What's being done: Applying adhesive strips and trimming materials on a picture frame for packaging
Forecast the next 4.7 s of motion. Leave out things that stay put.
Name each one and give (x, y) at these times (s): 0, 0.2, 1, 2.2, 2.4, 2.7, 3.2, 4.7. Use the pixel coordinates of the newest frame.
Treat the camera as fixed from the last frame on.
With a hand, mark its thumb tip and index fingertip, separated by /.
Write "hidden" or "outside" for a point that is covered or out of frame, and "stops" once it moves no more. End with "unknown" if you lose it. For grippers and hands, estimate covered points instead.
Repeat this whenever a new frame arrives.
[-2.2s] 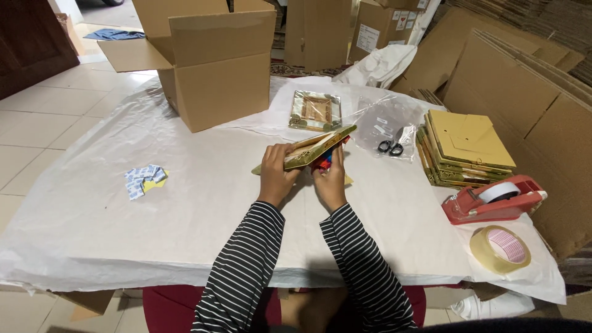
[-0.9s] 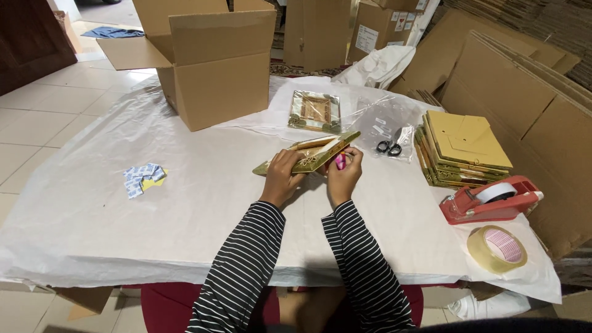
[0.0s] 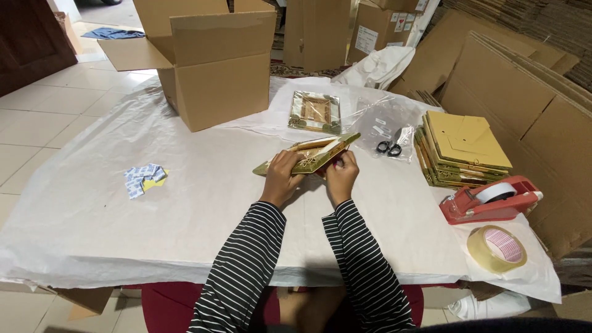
small multicolored cloth: (337, 162) (334, 163) hidden (345, 151) (334, 163) (347, 151) hidden (336, 155)
right hand: (328, 160)/(331, 154) (322, 163)/(325, 157) (316, 164)/(317, 157) (334, 156)/(338, 150) (322, 161)/(325, 153) (336, 154)/(340, 150) (320, 166)/(321, 158) (326, 161)/(331, 152)

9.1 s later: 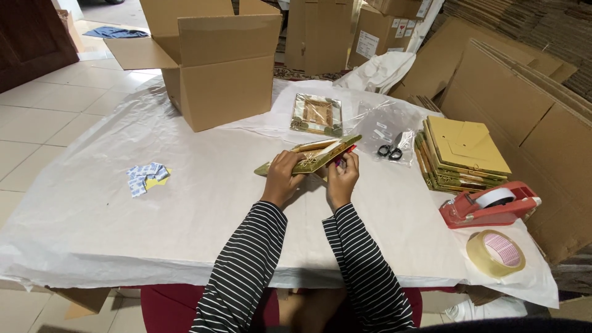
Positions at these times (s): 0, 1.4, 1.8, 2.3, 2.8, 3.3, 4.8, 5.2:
right hand: (329, 162)/(335, 152) (316, 168)/(318, 161) (321, 164)/(326, 159) (320, 166)/(324, 160) (331, 162)/(334, 156) (326, 160)/(335, 152) (344, 160)/(350, 153) (348, 156)/(355, 151)

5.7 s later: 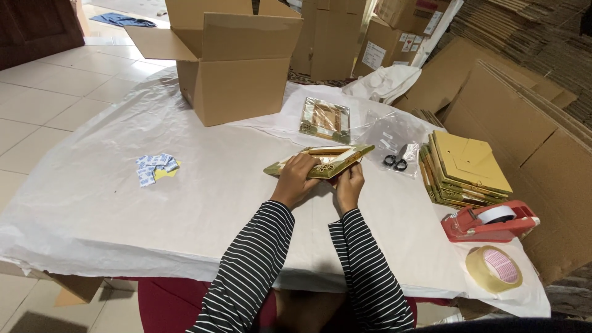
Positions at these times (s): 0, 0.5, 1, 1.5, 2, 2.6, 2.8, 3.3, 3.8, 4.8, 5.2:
small multicolored cloth: (337, 179) (361, 163) (348, 173) (365, 162) (362, 161) (350, 170) (346, 173) (356, 164) (344, 166) (340, 168) (361, 162)
right hand: (345, 163)/(342, 158) (356, 162)/(370, 151) (352, 163)/(345, 164) (356, 165)/(379, 155) (344, 169)/(365, 155) (339, 168)/(338, 164) (356, 165)/(360, 158) (344, 168)/(359, 150) (336, 174)/(343, 153) (334, 181)/(337, 155) (359, 163)/(366, 145)

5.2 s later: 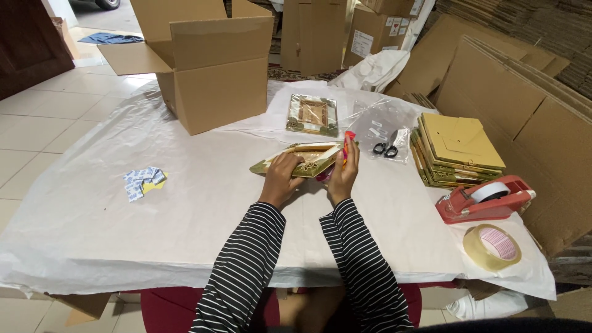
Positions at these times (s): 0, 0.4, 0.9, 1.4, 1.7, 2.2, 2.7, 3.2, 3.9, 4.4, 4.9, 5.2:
green and white picture frame with gold trim: (306, 158) (306, 159) (306, 158) (306, 160) (306, 161) (307, 162) (309, 154) (317, 147) (318, 143) (317, 142) (295, 143) (289, 149)
small multicolored cloth: (344, 153) (351, 155) (330, 165) (349, 165) (342, 171) (335, 186) (347, 179) (354, 175) (359, 170) (364, 165) (337, 178) (332, 182)
left hand: (309, 175)/(303, 163) (311, 176)/(304, 163) (309, 175)/(303, 162) (311, 178)/(304, 163) (311, 178)/(303, 162) (310, 179)/(302, 163) (314, 183)/(299, 157) (312, 184)/(298, 140) (312, 189)/(294, 137) (290, 167)/(287, 138) (270, 147)/(246, 137) (261, 146)/(238, 138)
right hand: (342, 154)/(347, 135) (347, 150)/(356, 136) (330, 161)/(326, 146) (349, 149)/(360, 140) (349, 149)/(348, 145) (350, 151)/(344, 155) (357, 155)/(353, 148) (363, 160)/(361, 151) (362, 165)/(362, 156) (361, 163)/(364, 149) (341, 166)/(344, 148) (337, 161)/(334, 152)

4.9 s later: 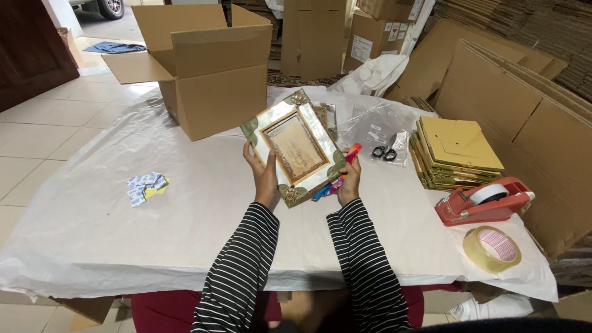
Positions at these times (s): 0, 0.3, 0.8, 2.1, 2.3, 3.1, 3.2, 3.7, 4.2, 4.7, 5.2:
green and white picture frame with gold trim: (295, 147) (288, 152) (283, 152) (286, 154) (285, 153) (288, 153) (287, 151) (288, 152) (301, 162) stops
small multicolored cloth: (337, 181) (332, 185) (329, 186) (300, 180) (298, 180) (305, 176) (303, 175) (292, 188) (322, 170) (305, 166) (306, 160)
left hand: (270, 152)/(246, 142) (261, 151)/(238, 142) (254, 150)/(235, 143) (258, 153)/(247, 145) (257, 154)/(247, 146) (260, 153)/(255, 147) (261, 152)/(255, 146) (261, 154)/(263, 156) (273, 156)/(273, 167) (281, 158)/(279, 162) (277, 155)/(274, 156)
right hand: (341, 170)/(344, 152) (336, 164)/(333, 156) (336, 158)/(328, 167) (297, 181)/(295, 180) (295, 185)/(296, 180) (303, 179)/(304, 173) (301, 180)/(302, 174) (285, 190)/(283, 183) (322, 167)/(320, 164) (295, 175)/(304, 150) (308, 170)/(300, 161)

